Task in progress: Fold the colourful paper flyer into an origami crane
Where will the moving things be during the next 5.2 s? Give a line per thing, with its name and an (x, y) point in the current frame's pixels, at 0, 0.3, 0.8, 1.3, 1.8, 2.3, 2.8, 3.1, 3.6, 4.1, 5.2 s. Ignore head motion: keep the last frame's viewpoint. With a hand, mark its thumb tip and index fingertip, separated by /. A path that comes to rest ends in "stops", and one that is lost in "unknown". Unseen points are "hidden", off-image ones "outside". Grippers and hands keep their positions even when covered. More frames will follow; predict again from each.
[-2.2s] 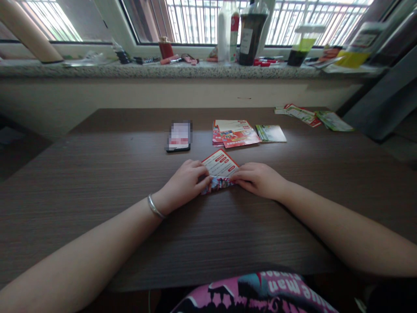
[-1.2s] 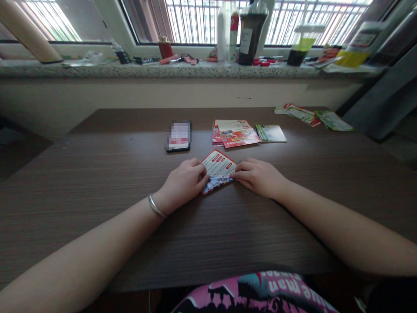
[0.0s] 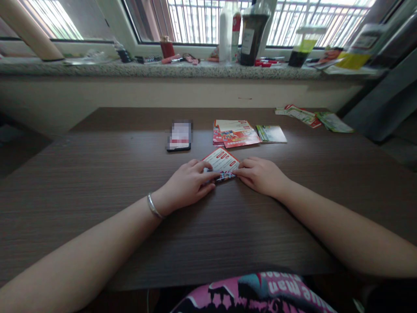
left hand: (213, 184)/(220, 176) (213, 186)/(219, 178) (212, 185)/(217, 177) (212, 184)/(215, 178) (215, 185)/(217, 177) (211, 181)/(219, 174) (214, 183)/(220, 175) (215, 184)/(225, 174) (216, 184)/(224, 175) (219, 189)/(223, 175) (217, 194)/(224, 178)

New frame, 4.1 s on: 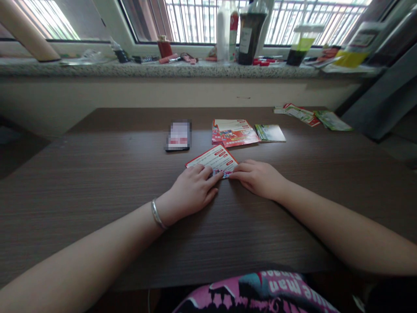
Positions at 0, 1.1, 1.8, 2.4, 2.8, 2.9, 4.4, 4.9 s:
left hand: (218, 189)/(223, 176) (217, 194)/(224, 178) (217, 196)/(224, 180) (217, 196)/(224, 180) (217, 196)/(224, 179) (217, 195)/(224, 178) (210, 187)/(217, 181) (199, 186)/(211, 183)
right hand: (239, 180)/(230, 178) (239, 181)/(231, 180) (249, 178)/(243, 180) (255, 177)/(253, 180) (247, 172)/(243, 173) (243, 178)/(236, 177) (240, 180)/(232, 179) (240, 180)/(232, 179)

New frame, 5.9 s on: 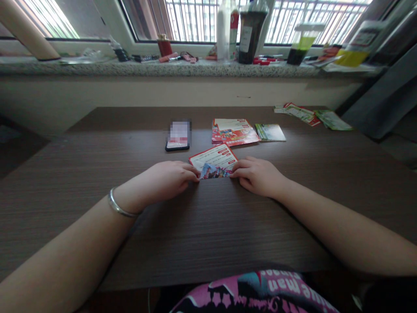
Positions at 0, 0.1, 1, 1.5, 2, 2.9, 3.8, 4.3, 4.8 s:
colourful folded paper flyer: (216, 163) (216, 163) (222, 168) (221, 180) (219, 180) (224, 171) (227, 167) (234, 166) (236, 165)
left hand: (188, 181)/(198, 184) (188, 181)/(198, 184) (199, 184)/(209, 174) (208, 189)/(212, 177) (209, 192)/(214, 171) (211, 187)/(216, 171) (210, 184)/(217, 174) (210, 193)/(221, 175) (211, 197)/(223, 174)
right hand: (240, 178)/(232, 179) (243, 177)/(236, 179) (255, 163)/(248, 165) (242, 174)/(233, 171) (239, 188)/(228, 180) (240, 199)/(226, 183) (239, 190)/(230, 186) (244, 170)/(245, 177) (245, 167)/(241, 164)

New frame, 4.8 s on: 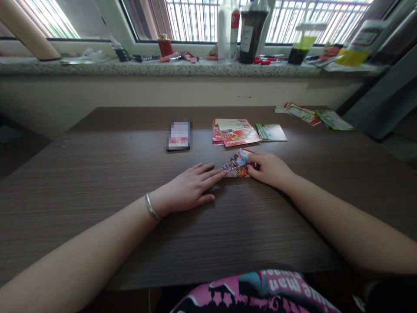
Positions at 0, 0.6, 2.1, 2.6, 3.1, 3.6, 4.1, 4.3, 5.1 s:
colourful folded paper flyer: (238, 165) (240, 166) (244, 166) (244, 166) (244, 166) (244, 165) (248, 169) stops
left hand: (213, 197)/(225, 174) (215, 196)/(227, 178) (218, 195)/(231, 183) (221, 194)/(230, 182) (222, 194)/(229, 183) (222, 194)/(229, 183) (219, 192)/(230, 180) (220, 191)/(230, 179) (215, 188)/(226, 181)
right hand: (248, 167)/(244, 164) (249, 170)/(254, 171) (236, 174)/(242, 176) (235, 173)/(243, 174) (235, 173)/(241, 173) (234, 173)/(239, 172) (235, 175)/(243, 176) stops

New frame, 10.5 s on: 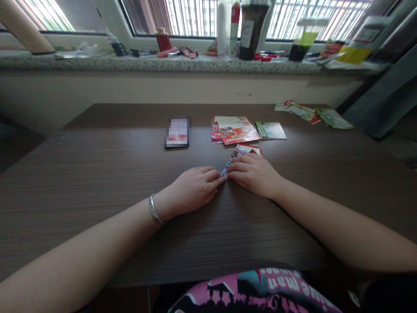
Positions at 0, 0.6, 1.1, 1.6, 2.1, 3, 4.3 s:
left hand: (219, 189)/(228, 180) (217, 189)/(227, 180) (217, 191)/(229, 178) (217, 191)/(229, 180) (218, 191)/(227, 181) (209, 194)/(218, 187) (208, 191)/(216, 190)
right hand: (232, 178)/(228, 178) (235, 178)/(229, 176) (236, 175)/(231, 172) (234, 178)/(227, 177) (234, 179)/(227, 179) (249, 168)/(241, 171) (261, 161)/(255, 167)

